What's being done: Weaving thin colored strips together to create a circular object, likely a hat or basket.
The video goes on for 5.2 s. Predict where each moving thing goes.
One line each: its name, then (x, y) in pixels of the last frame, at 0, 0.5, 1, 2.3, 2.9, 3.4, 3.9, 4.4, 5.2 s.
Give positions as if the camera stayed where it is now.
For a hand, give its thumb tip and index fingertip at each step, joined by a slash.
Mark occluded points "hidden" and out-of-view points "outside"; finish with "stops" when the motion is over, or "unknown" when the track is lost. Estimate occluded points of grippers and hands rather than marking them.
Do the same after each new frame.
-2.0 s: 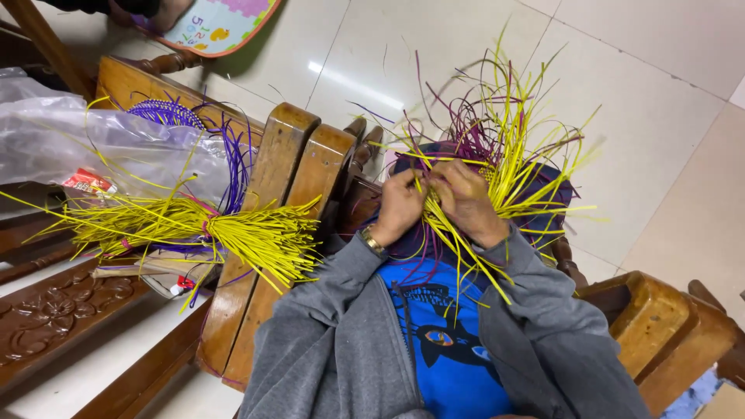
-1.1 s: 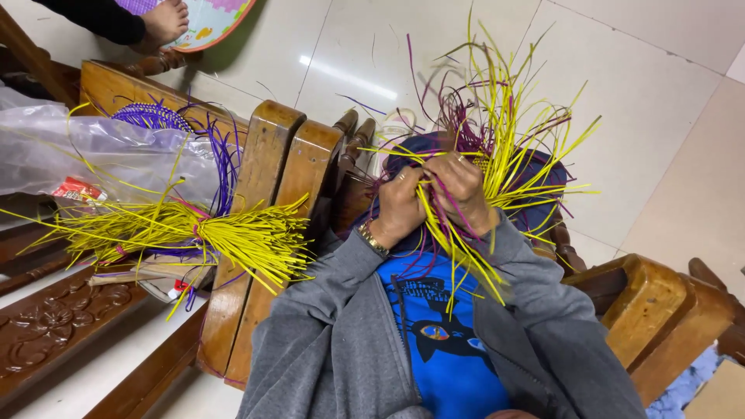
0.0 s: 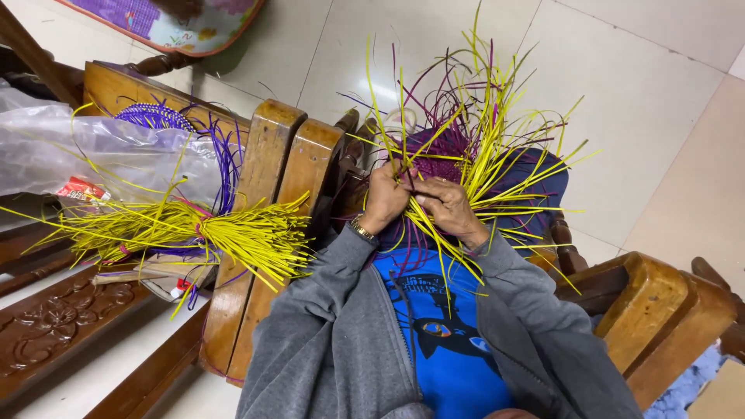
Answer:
yellow and magenta woven piece: (440, 170) (447, 173) (446, 175) (447, 174) (448, 168) (450, 163) (452, 166) (459, 173) (464, 170)
left hand: (414, 169)/(415, 174) (419, 162)/(417, 158) (400, 161)/(400, 172) (408, 172)/(412, 179) (416, 159)/(422, 162) (415, 151)/(419, 154) (402, 150)/(402, 162) (428, 166)/(427, 171) (444, 165)/(442, 165)
right hand: (417, 193)/(407, 185) (420, 206)/(424, 209) (420, 209)/(429, 212) (420, 203)/(431, 200) (427, 190)/(438, 180) (431, 182)/(444, 174) (431, 183)/(445, 175) (428, 188)/(443, 189) (439, 185)/(449, 192)

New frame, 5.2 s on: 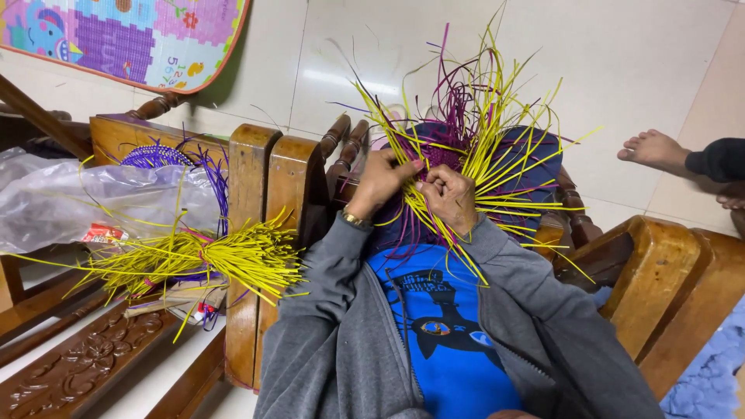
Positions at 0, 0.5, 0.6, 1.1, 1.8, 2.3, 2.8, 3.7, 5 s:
left hand: (421, 159)/(419, 159) (389, 113)/(393, 116) (378, 104)/(382, 106) (419, 168)/(402, 161) (427, 163)/(422, 161) (413, 162)/(414, 162) (395, 170)/(401, 174) (391, 140)/(393, 144) (404, 126)/(412, 128)
right hand: (417, 180)/(428, 185) (421, 180)/(431, 184) (421, 180)/(431, 184) (424, 182)/(428, 183) (435, 188)/(439, 178) (414, 192)/(424, 183) (414, 183)/(416, 178) (419, 179)/(419, 182) (419, 176)/(417, 180)

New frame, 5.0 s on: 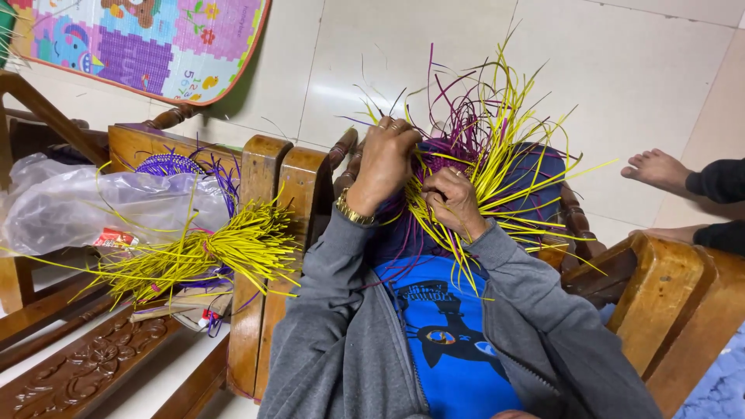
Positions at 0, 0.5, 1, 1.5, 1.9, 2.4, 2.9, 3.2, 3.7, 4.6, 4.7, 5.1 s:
yellow and magenta woven piece: (443, 169) (444, 168) (442, 168) (441, 171) (443, 170) (440, 171) (441, 175) (441, 176) (450, 175) (448, 182) stops
left hand: (411, 138)/(419, 141) (420, 149)/(420, 149) (350, 97)/(355, 97) (401, 163)/(397, 169) (427, 164)/(427, 165) (404, 144)/(405, 145) (404, 178)/(410, 180) (406, 178)/(408, 189) (416, 189)/(421, 186) (356, 256)/(352, 235) (312, 258)/(308, 242) (140, 265)/(141, 261)
right hand: (424, 187)/(422, 191) (423, 188)/(423, 191) (429, 189)/(425, 192) (422, 186)/(423, 190) (423, 187)/(424, 191) (423, 186)/(421, 191) (420, 189)/(424, 191) (413, 196)/(423, 190) (423, 190)/(424, 187) (416, 186)/(409, 181) stops

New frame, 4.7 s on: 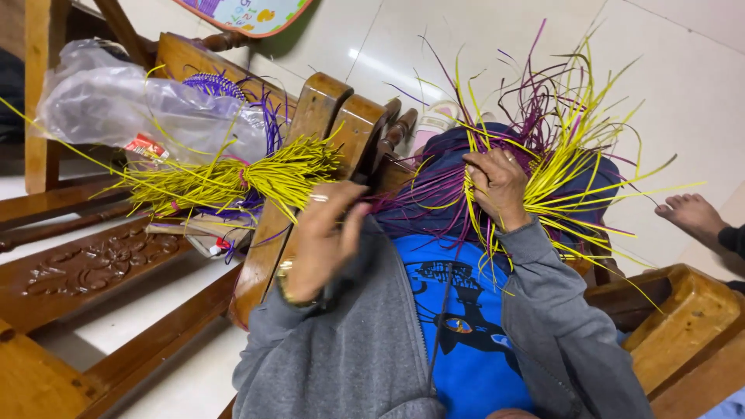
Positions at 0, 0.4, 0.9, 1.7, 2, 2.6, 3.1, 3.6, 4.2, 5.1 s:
single yellow strip: hidden hidden hidden hidden hidden (237, 187) (334, 211) (387, 190) (534, 148) (462, 176)
left hand: (363, 206)/(364, 188) (197, 167)/(199, 164) (266, 195)/(257, 176) (283, 193)/(286, 191) (285, 188)/(287, 186) (289, 182)/(289, 183) (423, 217)/(438, 212) (483, 194)/(487, 190) (426, 179)/(430, 182) (373, 228)/(386, 226)
right hand: (469, 165)/(463, 158) (467, 169)/(464, 162) (469, 169)/(464, 162) (468, 169)/(463, 161) (469, 169)/(463, 161) (467, 170)/(462, 162) (463, 198)/(464, 172) (543, 178)/(532, 186) (692, 149)/(653, 134) (596, 124)/(586, 122)

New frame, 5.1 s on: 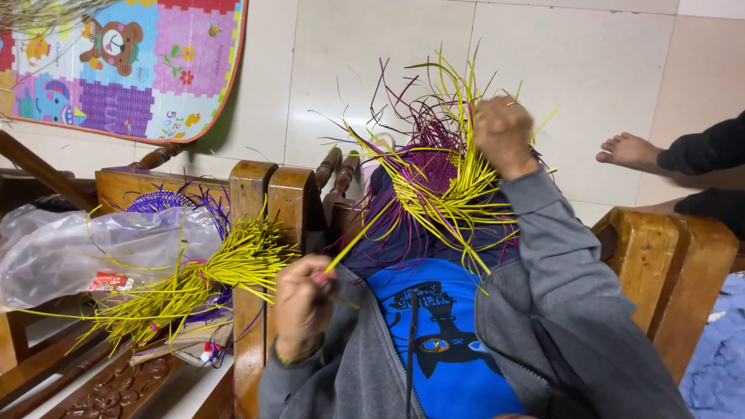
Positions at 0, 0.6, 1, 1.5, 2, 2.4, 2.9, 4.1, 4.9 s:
single yellow strip: (390, 203) (390, 229) (399, 225) (383, 179) (140, 365) (11, 367) hidden hidden hidden
left hand: (324, 279)/(335, 273) (383, 238)/(386, 232) (385, 251)/(396, 251) (265, 266)/(271, 263) (187, 311)/(187, 309) (111, 360)/(88, 371) (194, 299)/(195, 300) (240, 267)/(236, 265) (253, 270)/(254, 272)
right hand: (486, 118)/(478, 118) (398, 219)/(390, 216) (413, 187)/(415, 188) (525, 100)/(517, 98) (420, 175)/(415, 161) (430, 166)/(428, 156) (427, 173)/(428, 162) (423, 177)/(424, 167) (423, 183)/(424, 171)

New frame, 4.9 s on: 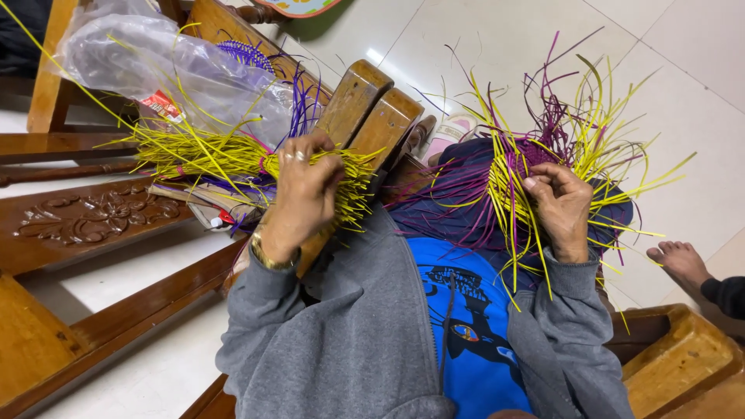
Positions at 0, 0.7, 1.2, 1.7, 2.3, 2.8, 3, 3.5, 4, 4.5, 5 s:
yellow and magenta woven piece: (526, 169) (536, 172) (536, 172) (536, 172) (536, 172) (536, 172) (536, 172) (536, 172) (529, 172) (531, 178) (514, 186)
single yellow strip: (279, 165) (424, 195) (586, 186) (511, 201) (514, 163) (486, 101) (507, 144) (540, 158) (500, 172) (508, 178) hidden
left hand: (344, 170)/(344, 172) (526, 220)/(538, 214) (453, 166)/(455, 165) (503, 207)/(508, 210) (404, 181)/(412, 184) (505, 130)/(506, 130) (492, 121)/(496, 123) (486, 166)/(487, 164) (493, 157)/(486, 152) (507, 171)/(509, 175) (485, 179)/(486, 186)
right hand: (525, 180)/(532, 170) (539, 211)/(531, 219) outside (530, 208)/(520, 197) (699, 157)/(686, 153) (532, 183)/(528, 185) (533, 192)/(530, 193) (652, 176)/(638, 179) (519, 181)/(516, 176) (511, 193)/(508, 188) (490, 197)/(490, 197)

